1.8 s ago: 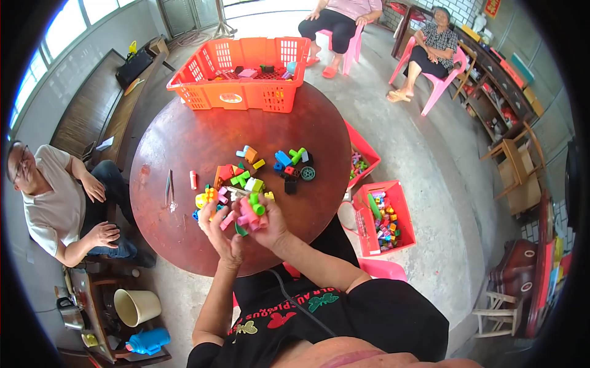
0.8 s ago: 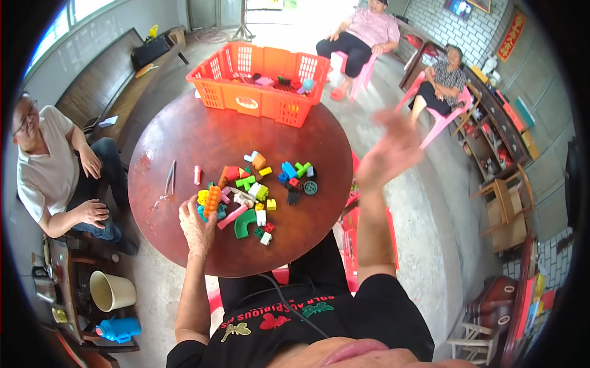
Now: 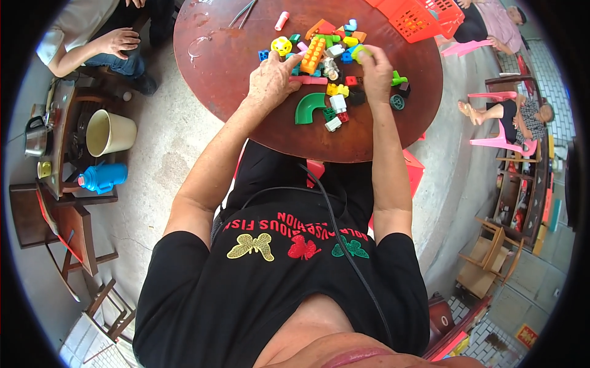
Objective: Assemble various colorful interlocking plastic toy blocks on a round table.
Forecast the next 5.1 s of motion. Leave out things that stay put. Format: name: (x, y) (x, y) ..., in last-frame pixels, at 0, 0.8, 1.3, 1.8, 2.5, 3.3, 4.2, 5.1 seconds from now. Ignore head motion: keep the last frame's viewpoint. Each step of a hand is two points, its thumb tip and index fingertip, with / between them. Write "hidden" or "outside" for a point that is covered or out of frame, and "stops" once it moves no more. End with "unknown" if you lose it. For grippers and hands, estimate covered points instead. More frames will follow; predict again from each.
lime green square brick: (360, 52) (349, 63) (341, 71) (353, 100) (360, 98) (369, 96) (370, 86) (373, 85)
bunch of white blocks: (336, 51) (338, 50) (324, 65) (332, 91) (347, 88) (331, 95) (290, 65) (280, 61)
left hand: (297, 83)/(299, 59) (304, 72)/(303, 54) (325, 66)/(319, 61) (323, 72)/(334, 79) (331, 85)/(325, 78) (334, 91)/(340, 91) (273, 42)/(299, 43) (265, 38)/(290, 41)
right hand: (362, 53)/(361, 49) (344, 53)/(343, 44) (322, 72)/(331, 62) (329, 98)/(335, 82) (348, 96)/(353, 85) (347, 97)/(351, 78) (380, 84)/(377, 69) (376, 86)/(381, 73)

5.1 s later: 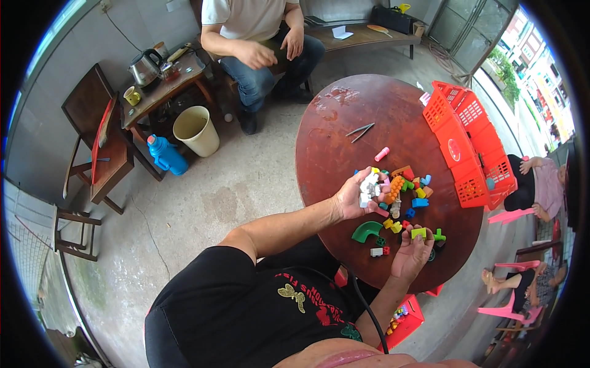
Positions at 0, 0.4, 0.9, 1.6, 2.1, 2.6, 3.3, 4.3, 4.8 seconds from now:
lime green square brick: (419, 234) (421, 231) (420, 232) (410, 341) outside (411, 323) (403, 304) (436, 340) (394, 328)
bunch of white blocks: (370, 189) (369, 188) (369, 190) (403, 257) hidden hidden hidden hidden hidden
left hand: (368, 166)/(383, 178) (369, 166)/(382, 178) (367, 167)/(383, 176) (415, 245)/(417, 255) (444, 324)/(448, 315) (319, 270)/(319, 269) (275, 286)/(282, 281) (324, 299)/(326, 295) (260, 282)/(260, 278)
right hand: (421, 235)/(428, 227) (424, 236)/(429, 225) (427, 238)/(432, 225) (482, 328)/(484, 319) outside (418, 324)/(414, 315) (410, 302)/(409, 294) (438, 350)/(445, 335) (386, 338)/(394, 326)

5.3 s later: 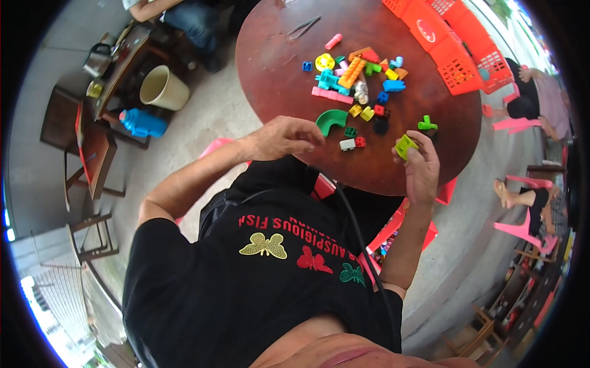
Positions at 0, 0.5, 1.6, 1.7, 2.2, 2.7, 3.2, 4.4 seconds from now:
lime green square brick: (406, 146) (319, 99) (313, 82) (317, 86) (320, 98) (323, 102) (335, 104) hidden
light green branched tube piece: (427, 123) (427, 123) (427, 123) (427, 123) (427, 123) (427, 123) (442, 112) (326, 96)
small light blue piece: (396, 63) (396, 63) (451, 159) (446, 210) (401, 224) hidden hidden hidden
small black block: (430, 133) (430, 133) (430, 133) (430, 133) (430, 133) (430, 133) (442, 128) hidden
left hand: (312, 148)/(320, 143) (321, 77)/(337, 87) (320, 88)/(326, 77) (322, 97)/(326, 79) (327, 106)/(327, 88) (328, 112)/(329, 91) (336, 115)/(343, 97) (325, 104)/(335, 91)
right hand: (401, 157)/(405, 138) (363, 78)/(368, 58) (453, 149)/(456, 142) (450, 201)/(454, 197) (401, 226)/(405, 223) (449, 159)/(463, 148) (443, 123)/(444, 119) (387, 126)/(400, 125)

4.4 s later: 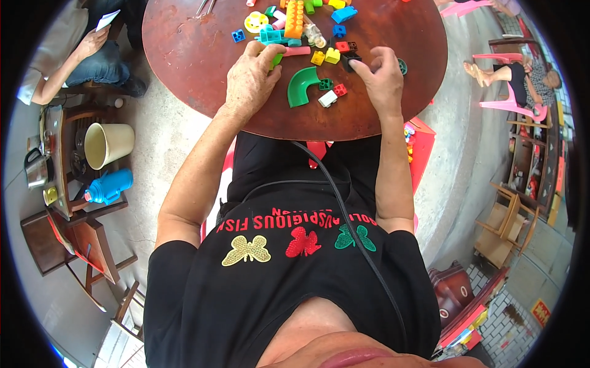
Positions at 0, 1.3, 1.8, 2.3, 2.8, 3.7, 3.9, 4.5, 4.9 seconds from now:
lime green square brick: hidden (257, 56) (254, 57) (295, 66) (455, 124) hidden hidden hidden hidden
green curved block: (301, 85) (301, 85) (324, 59) (314, 77) (458, 137) hidden hidden hidden hidden
left hand: (279, 68)/(283, 49) (259, 54)/(271, 35) (252, 40)/(275, 29) (300, 79)/(297, 36) (283, 67)/(275, 33) (229, 42)/(228, 30) (241, 47)/(235, 33) (269, 59)/(263, 40) (275, 57)/(272, 37)
right hand: (357, 61)/(369, 54) (328, 95)/(309, 79) (317, 56)/(315, 49) (319, 60)/(294, 44) (464, 131)/(461, 122) (436, 185)/(431, 187) (425, 189)/(421, 189) (447, 114)/(452, 105) (356, 18)/(351, 3)

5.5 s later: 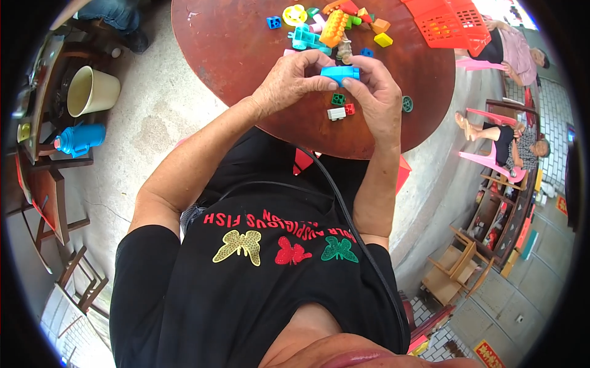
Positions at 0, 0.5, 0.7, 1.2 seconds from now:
long blue brick: (340, 75) (341, 83) (342, 93) (314, 87)
left hand: (338, 86)/(334, 68) (336, 92)/(331, 85) (336, 100)/(334, 92) (311, 53)/(331, 70)
right hand: (346, 79)/(348, 65) (340, 86)/(341, 74) (341, 92)/(339, 85) (314, 95)/(316, 72)

